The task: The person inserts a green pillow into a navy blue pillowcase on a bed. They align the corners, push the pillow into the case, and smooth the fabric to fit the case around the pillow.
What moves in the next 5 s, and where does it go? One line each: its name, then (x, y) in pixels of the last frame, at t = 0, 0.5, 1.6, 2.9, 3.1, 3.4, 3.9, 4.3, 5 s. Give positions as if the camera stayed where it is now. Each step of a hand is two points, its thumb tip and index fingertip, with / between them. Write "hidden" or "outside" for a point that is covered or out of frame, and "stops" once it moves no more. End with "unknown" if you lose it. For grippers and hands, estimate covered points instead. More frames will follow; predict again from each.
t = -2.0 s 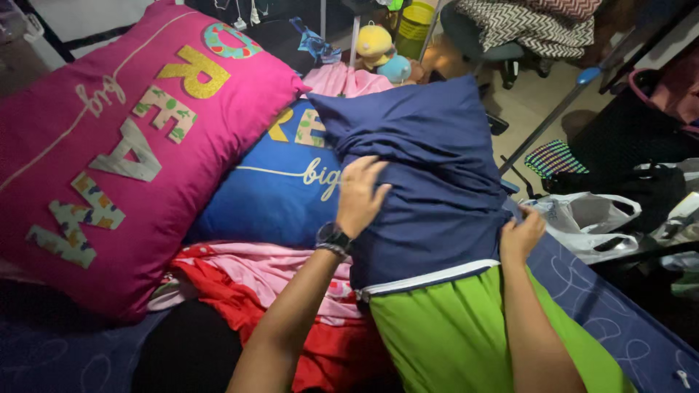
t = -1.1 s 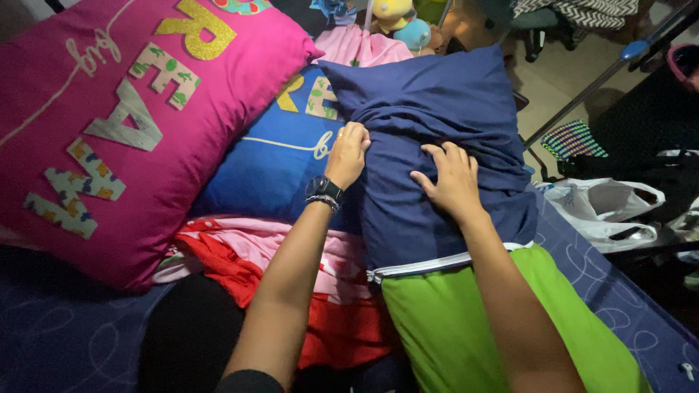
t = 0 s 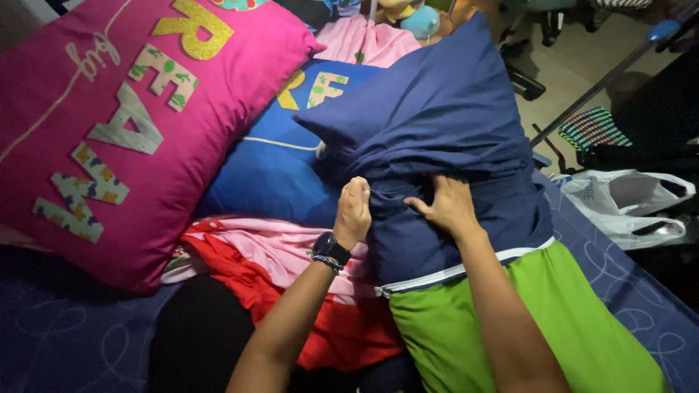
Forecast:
navy blue pillowcase: (442, 155) (444, 161) (442, 166) (423, 174) (420, 169) (424, 169) (418, 167) (426, 166) (438, 184)
left hand: (365, 188)/(368, 188) (367, 205)/(372, 196) (344, 117)/(337, 115) (402, 220)/(394, 205) (399, 223)/(395, 222) (391, 247)/(380, 229) (341, 204)/(337, 196) (326, 120)/(319, 120) (339, 121)/(320, 120)
right hand: (408, 195)/(430, 170) (370, 217)/(373, 192) (347, 201)/(349, 201) (456, 204)/(448, 176) (456, 202)/(437, 176) (445, 215)/(434, 209) (368, 244)/(365, 230) (352, 245)/(354, 240) (358, 279)/(373, 284)

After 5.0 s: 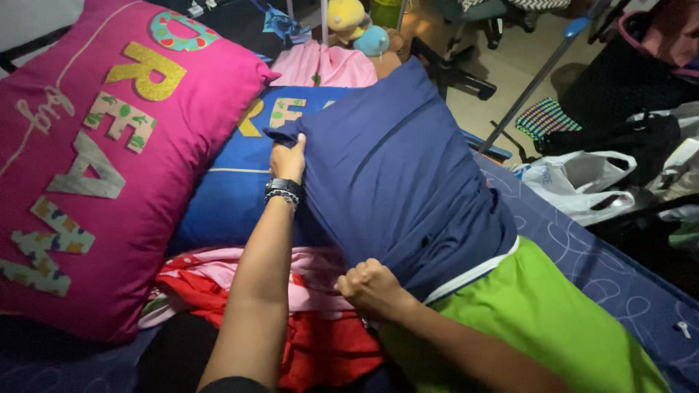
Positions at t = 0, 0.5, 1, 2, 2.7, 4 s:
navy blue pillowcase: (404, 183) (394, 173) (386, 172) (289, 30) (260, 93) (299, 125)
green pillow: (519, 322) (519, 322) (512, 338) (437, 284) (421, 295) (453, 312)
left hand: (301, 136)/(284, 137) (340, 204)/(322, 182) (421, 286)/(407, 242) (271, 67)/(250, 61) (365, 174)/(362, 155) (410, 242)/(410, 240)
right hand: (341, 288)/(356, 290) (369, 227)/(358, 196) (500, 199)/(495, 207) (420, 77)/(412, 99) (392, 188)/(405, 148) (413, 175)/(403, 163)

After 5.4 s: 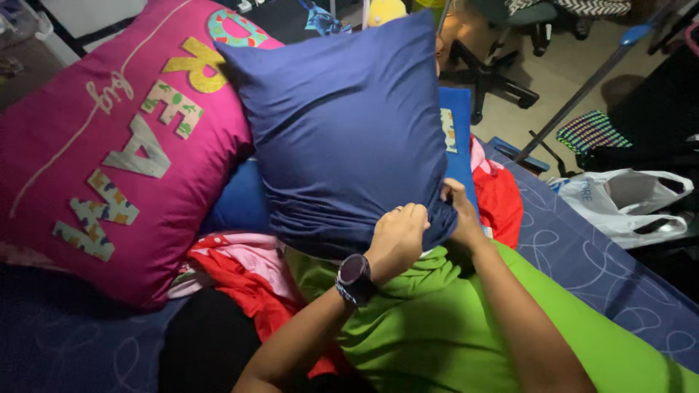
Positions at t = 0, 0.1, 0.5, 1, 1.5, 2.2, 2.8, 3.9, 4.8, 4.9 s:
navy blue pillowcase: (347, 136) (342, 134) (329, 132) (351, 139) (349, 139) (350, 145) (351, 143) (355, 129) (349, 140) (349, 140)
green pillow: (464, 325) (459, 326) (454, 321) (456, 323) (449, 327) (469, 329) (486, 330) (496, 333) (513, 346) (507, 346)
left hand: (424, 223)/(421, 224) (421, 224)/(418, 224) (409, 214)/(405, 211) (360, 256)/(362, 217) (280, 245)/(278, 227) (318, 278)/(323, 265) (291, 253)/(288, 231) (369, 213)/(353, 199) (400, 260)/(382, 231) (384, 256)/(368, 222)
right hand: (431, 211)/(445, 184) (434, 205)/(436, 185) (430, 198)/(434, 193) (457, 206)/(450, 192) (418, 249)/(400, 238) (317, 231)/(300, 207) (306, 262)/(285, 228) (397, 202)/(381, 186) (413, 187)/(401, 177) (416, 207)/(405, 194)

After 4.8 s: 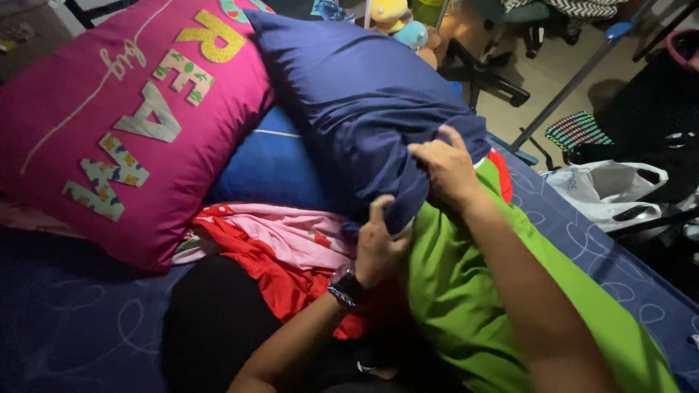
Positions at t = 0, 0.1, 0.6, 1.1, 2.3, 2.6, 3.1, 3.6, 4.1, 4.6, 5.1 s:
navy blue pillowcase: (366, 115) (366, 115) (375, 124) (374, 134) (372, 93) (357, 18) (345, 80) (350, 83) (361, 105) stops
green pillow: (508, 300) (503, 300) (502, 300) (512, 309) (463, 272) (386, 221) (340, 265) (333, 260) (337, 260) (339, 257) (334, 252)
left hand: (408, 227)/(393, 199) (393, 223)/(380, 190) (383, 226)/(375, 212) (386, 252)/(369, 223) (375, 165)/(361, 136) (291, 66)/(283, 52) (297, 153)/(299, 134) (417, 150)/(417, 147) (419, 200)/(417, 200) (369, 174)/(368, 177) (275, 142)/(267, 117)
right hand: (422, 161)/(411, 152) (423, 179)/(414, 167) (424, 210)/(417, 187) (427, 253)/(409, 240) (493, 111)/(476, 106) (438, 76)/(460, 63) (425, 151)/(440, 138) (444, 157)/(454, 143) (457, 162)/(449, 150) (442, 171)/(437, 159) (440, 158)/(423, 155)

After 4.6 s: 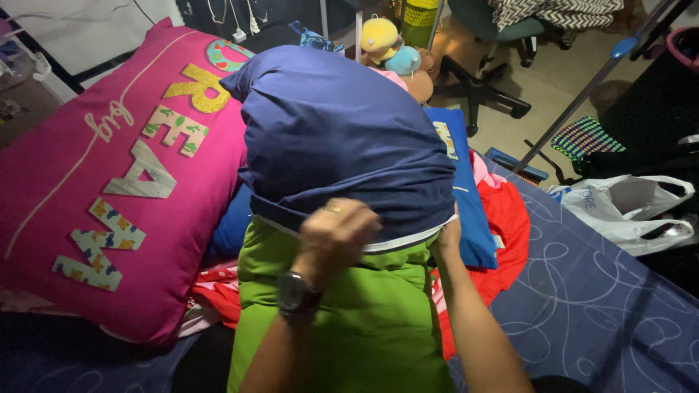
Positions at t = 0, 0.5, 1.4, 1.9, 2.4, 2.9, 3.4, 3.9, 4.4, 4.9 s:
navy blue pillowcase: (347, 147) (353, 141) (348, 166) (349, 167) (345, 173) (348, 171) (342, 168) (345, 167) (339, 163) (345, 158)
green pillow: (344, 317) (339, 300) (333, 352) (343, 371) stops
left hand: (368, 223)/(367, 226) (270, 188)/(261, 164) (237, 251)/(231, 236) (384, 278)/(391, 272) (409, 336)/(399, 329) (380, 254)/(382, 220) (353, 249)/(348, 237) (324, 251)/(320, 253) (344, 273)/(343, 271) (270, 243)/(282, 219)
right hand: (447, 200)/(441, 187) (444, 183)/(425, 181) (417, 281)/(427, 269) (426, 297)/(428, 284) (437, 254)/(443, 230) (432, 247)/(432, 248) (394, 300)/(406, 305) (382, 302)/(393, 298) (350, 279)/(348, 258) (362, 268)/(360, 243)

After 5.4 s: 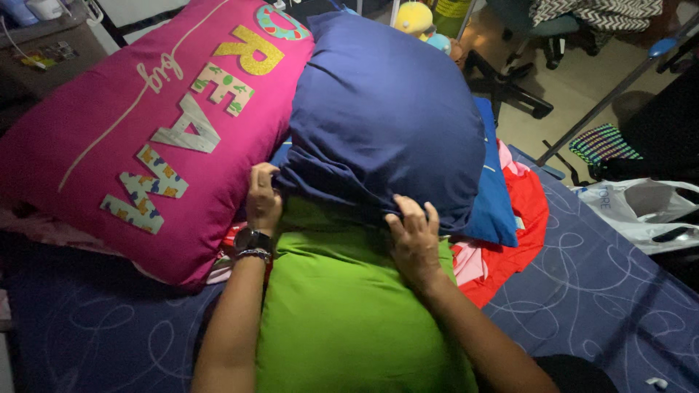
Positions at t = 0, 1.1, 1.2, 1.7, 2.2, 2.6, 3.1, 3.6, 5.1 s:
navy blue pillowcase: (384, 126) (373, 132) (374, 132) (372, 127) (376, 127) (378, 126) (371, 129) (368, 130) (444, 85)
green pillow: (358, 311) (358, 311) (358, 311) (358, 311) (358, 311) (358, 311) (358, 311) (358, 311) (515, 284)
left hand: (273, 188)/(275, 168) (304, 265)/(301, 261) (304, 262)/(302, 255) (339, 161)/(339, 147) (355, 151)/(346, 139) (354, 130)/(352, 132) (449, 215)/(454, 207) (452, 236)/(455, 229) (425, 200)/(412, 180)
right hand: (390, 228)/(388, 215) (303, 227)/(290, 217) (313, 256)/(297, 253) (429, 159)/(428, 148) (432, 143)/(434, 147) (493, 185)/(503, 188) (464, 158)/(466, 160) (436, 233)/(427, 237) (404, 237)/(409, 234)

